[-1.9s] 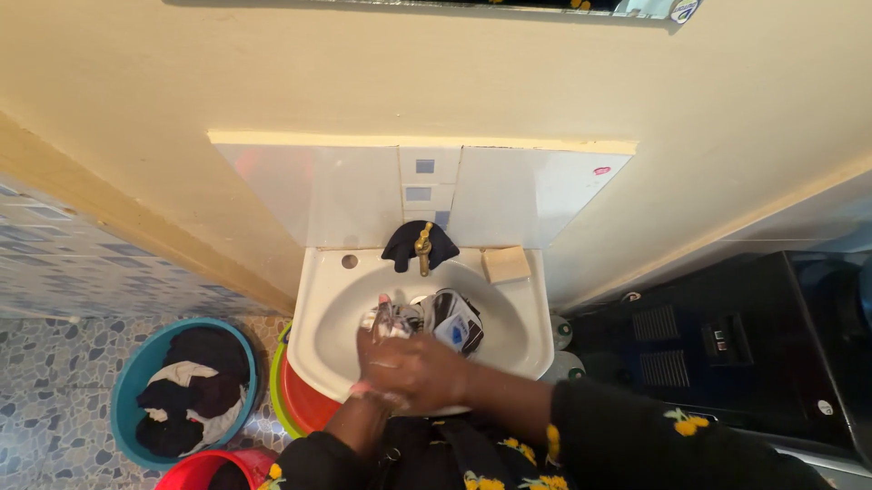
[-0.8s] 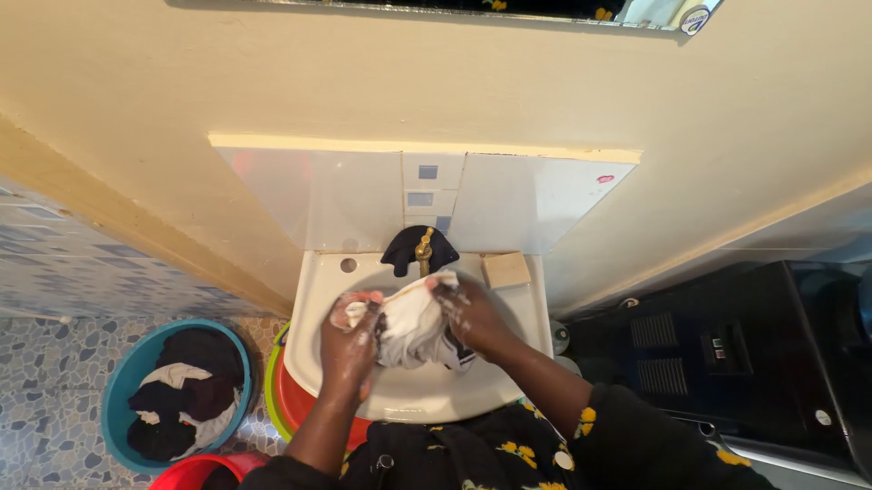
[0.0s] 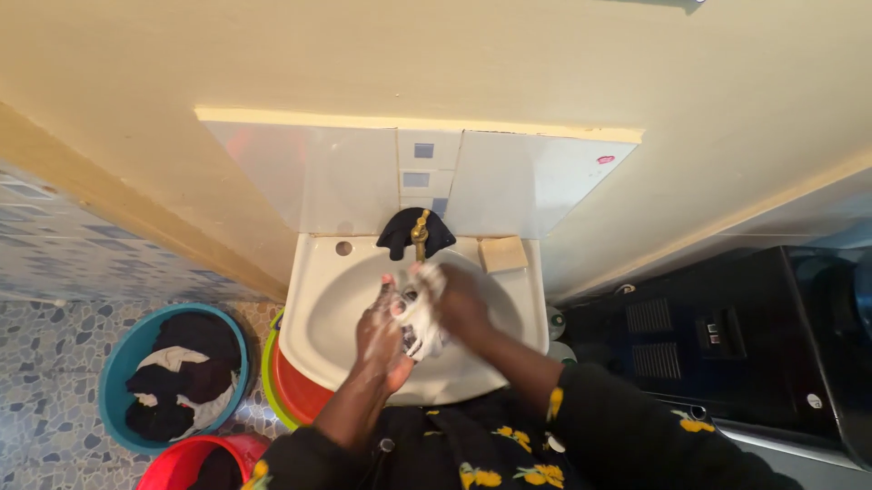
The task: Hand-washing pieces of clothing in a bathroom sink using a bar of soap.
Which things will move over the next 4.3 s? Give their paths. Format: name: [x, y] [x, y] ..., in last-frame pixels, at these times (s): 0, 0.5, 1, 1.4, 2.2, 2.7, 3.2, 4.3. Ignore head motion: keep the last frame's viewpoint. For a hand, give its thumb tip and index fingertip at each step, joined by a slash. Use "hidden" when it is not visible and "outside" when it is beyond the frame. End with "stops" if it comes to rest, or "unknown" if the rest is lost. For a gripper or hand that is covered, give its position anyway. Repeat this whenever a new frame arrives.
white and black patterned garment: [421, 313] [414, 311] [421, 319] [411, 323] [398, 296] [436, 310] [441, 321] [431, 323]
left hand: [386, 282]/[410, 296] [397, 287]/[394, 288] [378, 278]/[404, 301] [402, 348]/[391, 314] [369, 260]/[376, 263] [428, 316]/[391, 249] [434, 302]/[428, 297] [411, 298]/[419, 291]
right hand: [412, 294]/[415, 285] [410, 309]/[417, 289] [409, 284]/[420, 275] [436, 348]/[435, 315] [410, 338]/[410, 316] [458, 293]/[432, 275] [438, 285]/[428, 258] [429, 301]/[436, 297]

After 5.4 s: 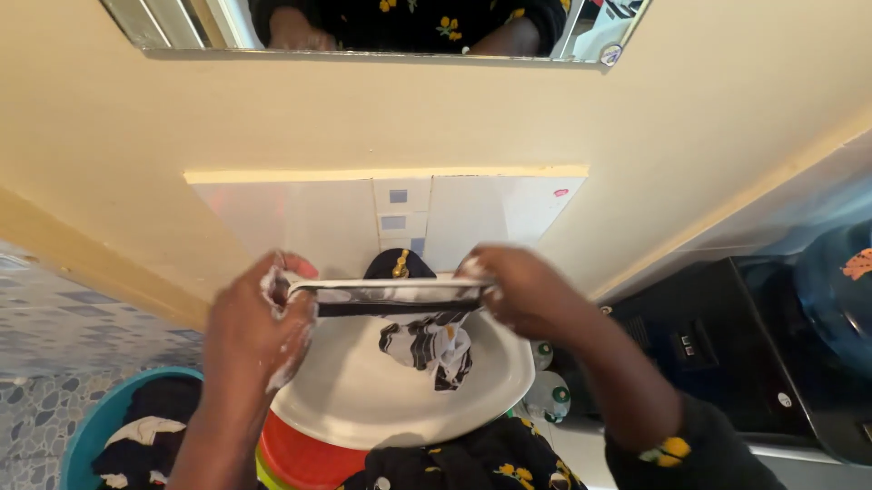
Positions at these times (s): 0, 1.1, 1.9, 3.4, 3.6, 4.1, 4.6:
white and black patterned garment: [416, 324] [400, 335] [395, 324] [401, 326] [409, 328] [409, 330] [399, 326]
beige bar of soap: [478, 282] [478, 282] [478, 282] [478, 282] [478, 282] [472, 298] [382, 341]
left hand: [313, 303]/[307, 283] [405, 351]/[410, 345] [379, 313]/[375, 302] [406, 329]/[404, 310] [413, 333]/[409, 304] [375, 315]/[367, 317] [388, 340]/[340, 322]
right hand: [482, 291]/[464, 277] [411, 334]/[409, 314] [385, 312]/[387, 310] [403, 339]/[415, 319] [423, 315]/[421, 317] [464, 310]/[455, 277] [358, 348]/[361, 326]

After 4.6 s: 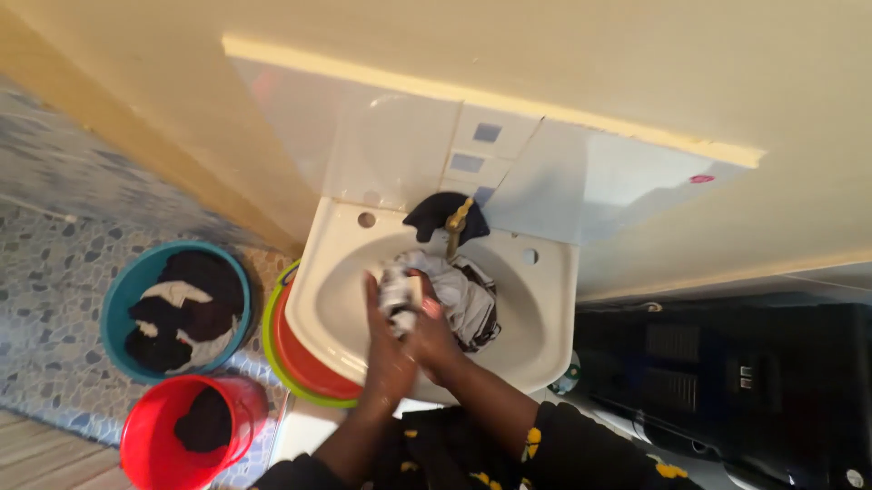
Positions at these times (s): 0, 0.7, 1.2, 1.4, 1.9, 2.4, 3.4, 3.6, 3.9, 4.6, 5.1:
white and black patterned garment: [443, 295] [438, 287] [370, 307] [369, 304] [402, 277] [365, 272] [366, 263] [361, 276] [367, 264] [385, 304] [387, 308]
beige bar of soap: [414, 291] [405, 265] [406, 256] [416, 261] [495, 291] [424, 338] [389, 325] [391, 253] [360, 304] [418, 302] [455, 243]
left hand: [427, 308]/[376, 272] [361, 278]/[377, 280] [340, 247]/[390, 263] [328, 244]/[349, 219] [401, 188]/[398, 198] [349, 245]/[346, 220] [319, 260]/[369, 237] [372, 287]/[381, 263] [339, 295]/[365, 270] [401, 277]/[388, 226] [358, 269]/[399, 275]
right hand: [390, 305]/[398, 278] [389, 270]/[398, 268] [392, 272]/[406, 227] [411, 271]/[397, 220] [525, 323]/[451, 260] [429, 377]/[390, 328] [377, 344]/[391, 298] [370, 275]/[391, 231] [347, 314]/[366, 266] [388, 325]/[365, 271] [415, 279]/[438, 239]

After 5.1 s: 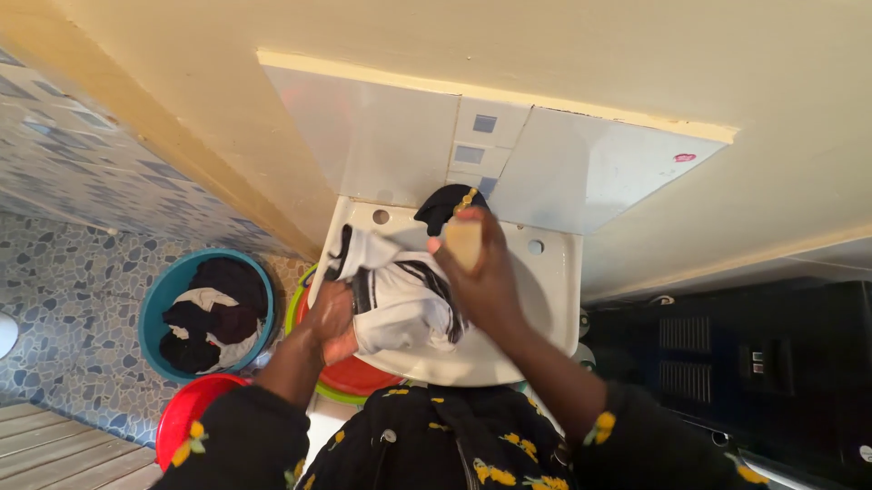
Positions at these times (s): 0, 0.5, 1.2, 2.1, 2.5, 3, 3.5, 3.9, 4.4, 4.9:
white and black patterned garment: [401, 299] [390, 282] [415, 284] [408, 272] [385, 278] [390, 248] [404, 283] [433, 290] [431, 316] [407, 305]
beige bar of soap: [462, 242] [389, 294] [406, 311] [398, 300] [424, 289] [423, 250] [427, 222] [463, 200] [442, 261] [421, 262]
left hand: [374, 263]/[411, 270] [372, 296]/[389, 273] [381, 300]/[401, 286] [377, 295]/[403, 281] [369, 275]/[406, 263] [383, 286]/[411, 274] [391, 278]/[416, 251] [382, 284]/[397, 258] [400, 250]/[418, 262] [390, 251]/[383, 258]
right hand: [425, 268]/[445, 232] [384, 304]/[396, 264] [401, 312]/[413, 274] [394, 301]/[410, 264] [420, 289]/[437, 254] [400, 267]/[419, 230] [411, 236]/[432, 198] [436, 208]/[454, 178] [421, 312]/[417, 239] [400, 293]/[402, 249]

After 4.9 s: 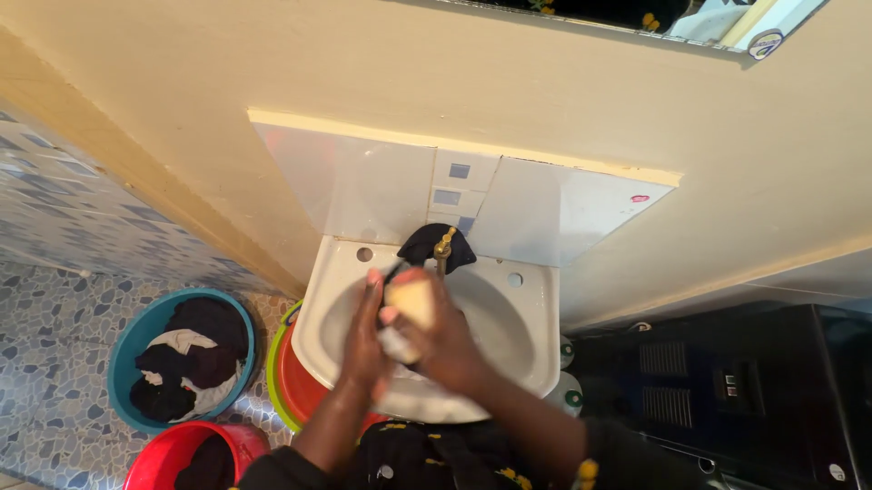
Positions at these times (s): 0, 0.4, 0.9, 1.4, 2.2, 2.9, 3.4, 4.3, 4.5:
white and black patterned garment: [398, 340] [382, 318] [407, 318] [435, 325] [423, 329] [404, 318] [405, 311] [427, 337] [425, 316]
beige bar of soap: [411, 301] [422, 296] [463, 298] [514, 296] [535, 267] [521, 275] stops
left hand: [380, 287]/[373, 294] [391, 320]/[409, 309] [401, 318]/[425, 309] [426, 305]/[454, 302] [406, 310]/[431, 302] [408, 314]/[432, 325] [401, 301]/[418, 313] [407, 300]/[435, 308] [402, 311]/[416, 310]
right hand: [392, 331]/[392, 287] [401, 292]/[410, 286] [433, 296]/[450, 289] [487, 287]/[491, 283] [478, 299]/[479, 277] [414, 328]/[414, 331] [422, 315]/[424, 325] [444, 294]/[440, 300] [408, 355]/[415, 343]

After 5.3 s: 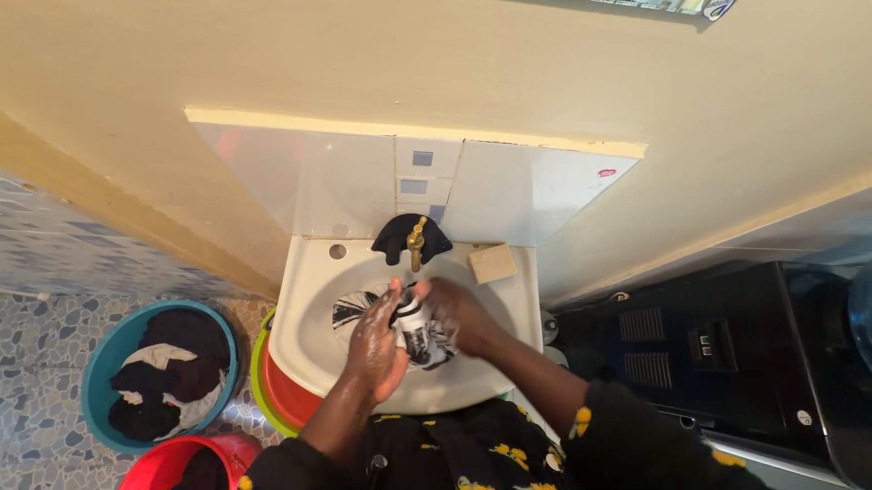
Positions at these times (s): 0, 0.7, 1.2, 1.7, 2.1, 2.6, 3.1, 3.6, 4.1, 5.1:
white and black patterned garment: [406, 324] [372, 324] [372, 316] [403, 322] [404, 321] [423, 322] [408, 321] [414, 324] [414, 344] [423, 312]
left hand: [383, 298]/[403, 293] [394, 307]/[412, 306] [403, 310]/[421, 310] [369, 299]/[386, 310] [404, 320]/[405, 291] [433, 340]/[414, 331] [436, 322]/[442, 316] [397, 299]/[415, 307] [374, 292]/[388, 313] [405, 300]/[416, 307]
right hand: [424, 293]/[420, 302] [409, 298]/[413, 313] [410, 292]/[411, 302] [435, 271]/[438, 297] [427, 329]/[425, 314] [453, 330]/[467, 318] [409, 313]/[394, 304] [412, 331]/[411, 303] [433, 333]/[424, 327] [377, 355]/[367, 327]

